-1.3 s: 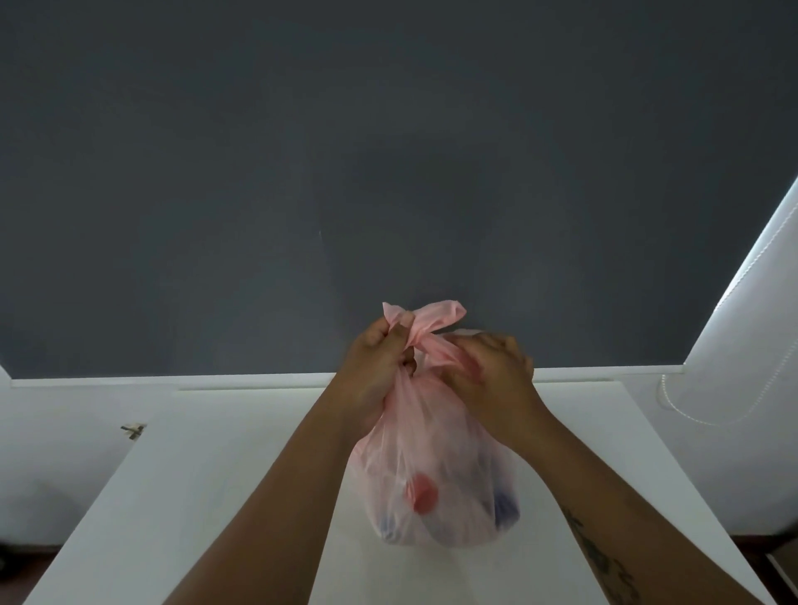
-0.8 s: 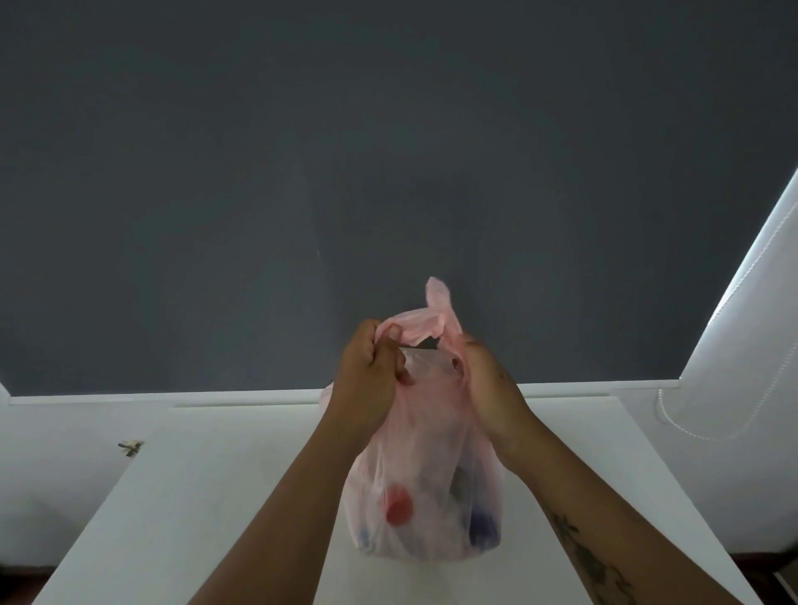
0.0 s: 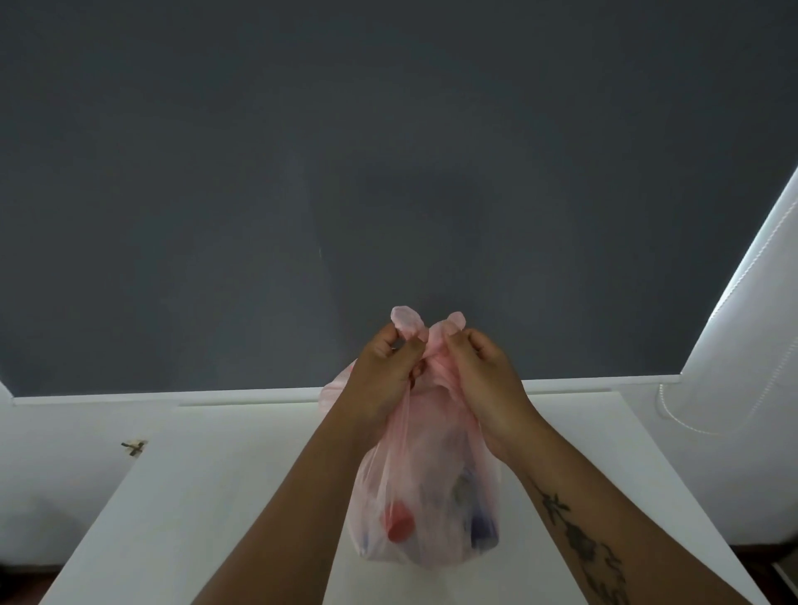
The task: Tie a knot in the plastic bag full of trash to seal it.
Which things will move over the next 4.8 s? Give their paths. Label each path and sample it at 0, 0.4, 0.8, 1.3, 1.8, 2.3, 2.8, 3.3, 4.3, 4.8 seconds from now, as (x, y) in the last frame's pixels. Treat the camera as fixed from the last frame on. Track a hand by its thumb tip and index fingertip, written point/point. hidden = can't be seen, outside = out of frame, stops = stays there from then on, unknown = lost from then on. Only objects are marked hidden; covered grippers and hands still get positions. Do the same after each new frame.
pink plastic trash bag: (426, 457) (425, 455) (427, 462) (420, 462) (425, 462) (425, 455) (420, 440) (404, 454) outside outside
left hand: (428, 326)/(434, 345) (418, 326)/(424, 338) (426, 328)/(421, 354) (416, 330)/(421, 353) (426, 331)/(415, 352) (394, 330)/(396, 355) (325, 372)/(331, 388) (354, 406)/(348, 387) outside outside
right hand: (449, 321)/(429, 340) (425, 347)/(428, 345) (429, 365)/(426, 384) (444, 363)/(425, 370) (456, 349)/(454, 329) (460, 343)/(448, 351) (503, 344)/(492, 353) (414, 433)/(427, 435) outside outside

